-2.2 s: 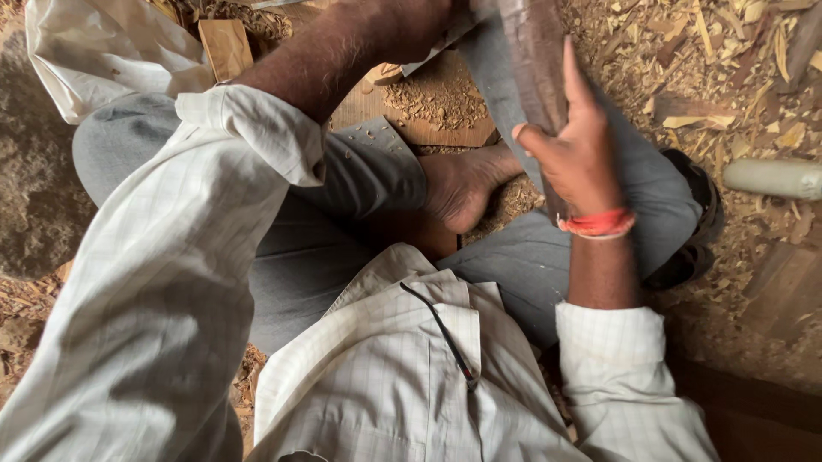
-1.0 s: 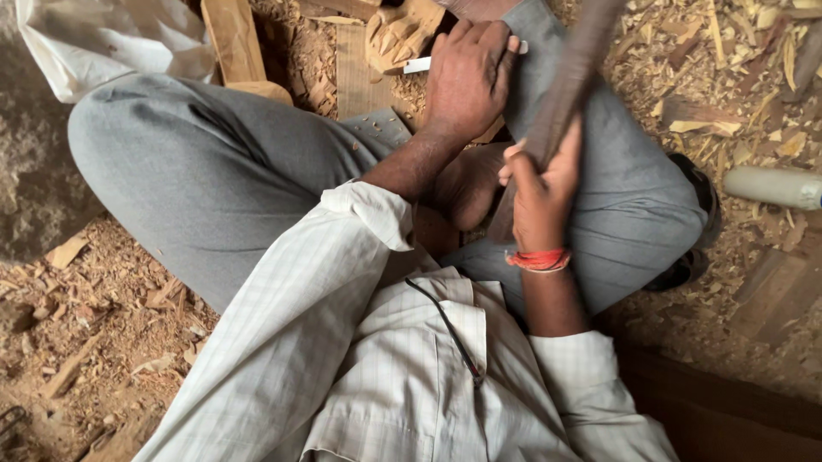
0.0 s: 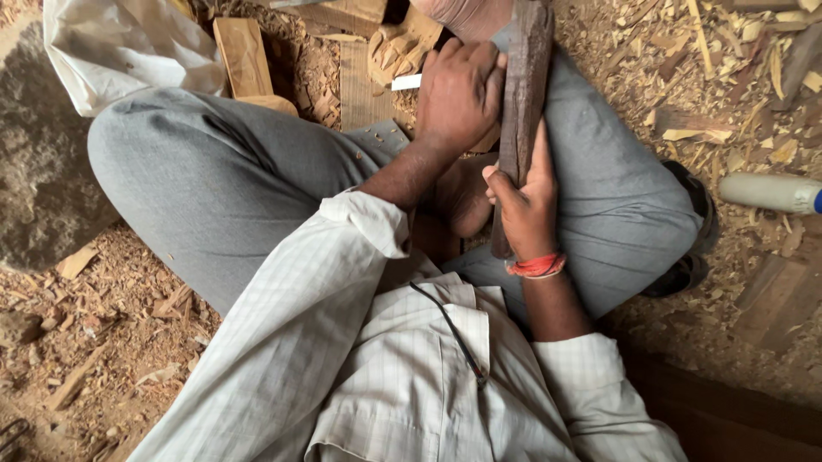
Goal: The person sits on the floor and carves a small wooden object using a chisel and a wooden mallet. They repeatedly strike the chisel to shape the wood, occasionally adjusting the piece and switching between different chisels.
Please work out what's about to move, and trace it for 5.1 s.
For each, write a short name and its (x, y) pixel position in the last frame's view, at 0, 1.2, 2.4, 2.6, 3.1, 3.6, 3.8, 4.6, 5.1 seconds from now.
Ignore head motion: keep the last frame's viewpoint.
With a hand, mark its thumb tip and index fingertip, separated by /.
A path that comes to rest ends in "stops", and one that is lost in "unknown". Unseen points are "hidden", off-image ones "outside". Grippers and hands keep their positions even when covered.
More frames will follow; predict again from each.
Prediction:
dark wooden mallet stick: (520, 122) (528, 149) (604, 106) (602, 112) (625, 101) (621, 102) (615, 96) (619, 49) outside
wide flat steel chisel: (411, 82) hidden outside stops
thin steel chisel: hidden outside outside outside outside outside outside outside (464, 0)
left hand: (506, 64)/(491, 65) outside outside outside outside outside outside (429, 16)/outside (434, 21)/(437, 11)
right hand: (490, 168)/(538, 111) (493, 179)/(550, 122) (602, 118)/(594, 98) (606, 117)/(594, 98) (634, 119)/(611, 102) (624, 117)/(607, 97) (611, 117)/(605, 90) (594, 107)/(609, 55) (532, 39)/outside

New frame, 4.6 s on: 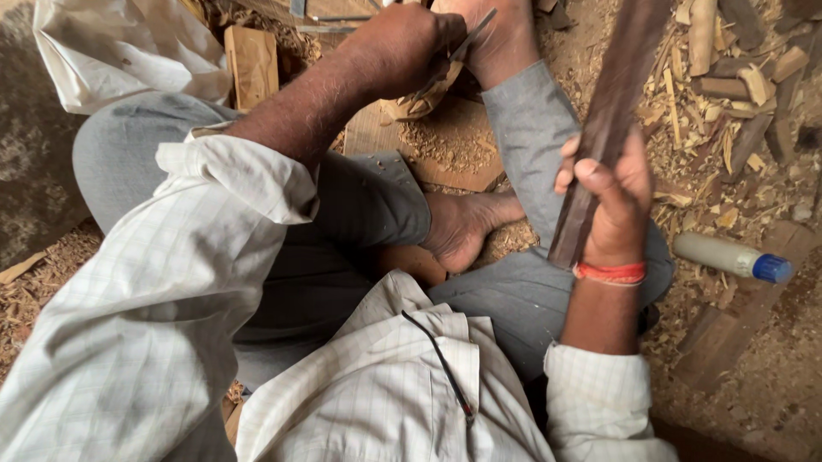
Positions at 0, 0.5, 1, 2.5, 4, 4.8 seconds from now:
dark wooden mallet stick: (609, 115) (579, 61) (555, 62) (597, 83) (565, 96) (590, 107)
thin steel chisel: (462, 46) (464, 51) (464, 44) (457, 49) (454, 63) (474, 60)
left hand: (439, 59)/(445, 45) (444, 64)/(447, 56) (435, 60)/(440, 55) (433, 69)/(433, 48) (445, 70)/(436, 63) (447, 76)/(442, 59)
right hand: (586, 160)/(598, 119) (537, 95)/(611, 22) (533, 110)/(584, 22) (560, 113)/(612, 55) (535, 165)/(582, 110) (551, 146)/(609, 91)

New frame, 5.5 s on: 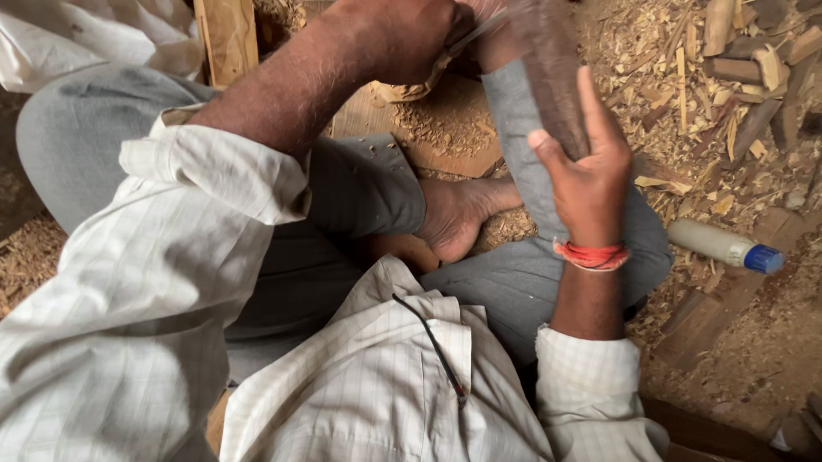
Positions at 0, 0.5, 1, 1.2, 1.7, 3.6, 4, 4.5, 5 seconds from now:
dark wooden mallet stick: (555, 83) (541, 80) (583, 95) (582, 94) (552, 87) (599, 126) (584, 126) (590, 127) (588, 142)
thin steel chisel: (465, 40) (464, 40) (470, 32) (465, 34) (464, 41) (397, 52) (376, 44) outside outside
left hand: (437, 53)/(429, 27) (434, 44)/(424, 29) (439, 46)/(442, 19) (438, 42)/(436, 23) (437, 49)/(438, 31) (384, 17)/(380, 6) (380, 37)/(369, 24) unknown
right hand: (528, 131)/(584, 65) (527, 137)/(583, 76) (545, 137)/(606, 86) (547, 134)/(610, 83) (528, 136)/(582, 74) (590, 151)/(584, 128) (574, 150)/(579, 113) (575, 159)/(588, 119) (575, 166)/(579, 130)

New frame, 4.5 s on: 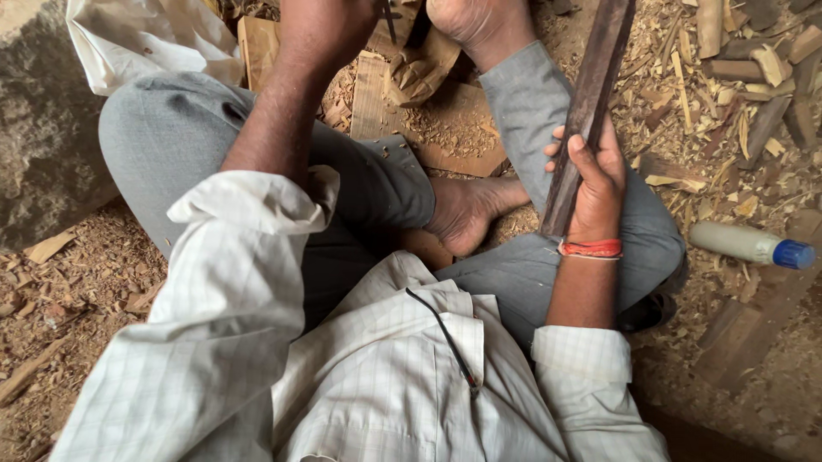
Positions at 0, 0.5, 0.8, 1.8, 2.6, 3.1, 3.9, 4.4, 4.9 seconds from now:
dark wooden mallet stick: (588, 109) (588, 125) (586, 121) (580, 99) outside outside outside outside outside
right hand: (575, 140)/(587, 103) (576, 147)/(579, 115) (575, 145)/(579, 112) (562, 140)/(582, 87) (524, 44)/outside (545, 56)/outside (559, 60)/outside (538, 31)/outside (540, 28)/outside

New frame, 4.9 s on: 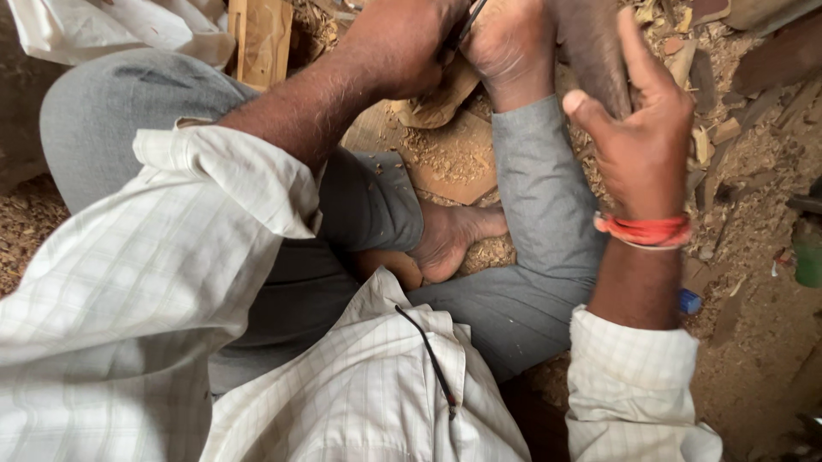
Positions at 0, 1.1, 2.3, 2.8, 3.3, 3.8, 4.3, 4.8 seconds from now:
dark wooden mallet stick: (596, 58) (594, 166) (553, 116) (574, 136) (568, 139) (553, 144) (532, 130) (546, 142)
thin dark steel chisel: (465, 26) (432, 33) hidden hidden hidden (459, 77) (464, 77) (478, 79)
left hand: (435, 61)/(451, 27) (432, 52)/(419, 31) (423, 69)/(422, 60) unknown
right hand: (564, 98)/(622, 16) (568, 204)/(588, 168) (530, 142)/(589, 86) (544, 142)/(607, 89) (536, 160)/(595, 104) (522, 193)/(568, 153) (515, 187)/(561, 150) (514, 188)/(557, 155)

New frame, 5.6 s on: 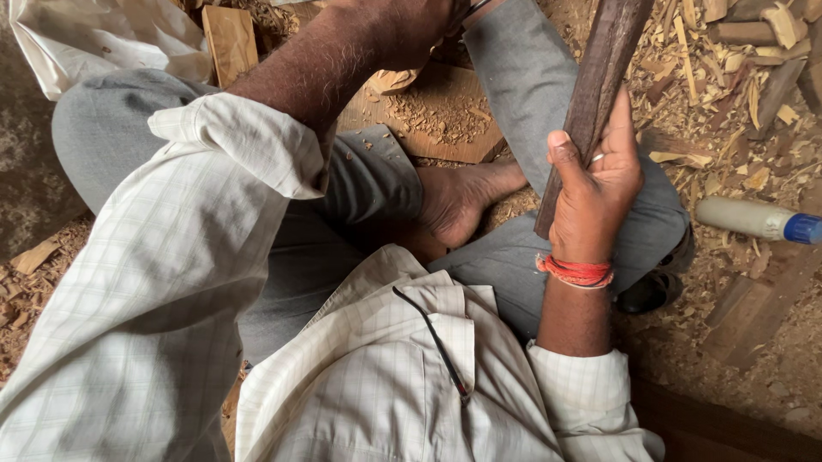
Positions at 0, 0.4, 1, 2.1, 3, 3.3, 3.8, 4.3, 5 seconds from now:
dark wooden mallet stick: (592, 100) (538, 92) (590, 99) (566, 106) (553, 164) (541, 156) (531, 141) (530, 127) (532, 124)
thin dark steel chisel: (470, 12) (477, 18) (474, 14) (367, 56) outside outside outside outside hidden
left hand: (432, 35)/(439, 16) (444, 34)/(448, 25) (438, 31)/(442, 15) (374, 9)/outside outside outside outside outside outside
right hand: (549, 131)/(614, 80) (510, 141)/(564, 82) (545, 132)/(617, 78) (530, 160)/(567, 101) (535, 184)/(552, 140) (525, 172)/(538, 128) (509, 162)/(542, 123) (502, 151)/(540, 112) (499, 150)/(543, 111)

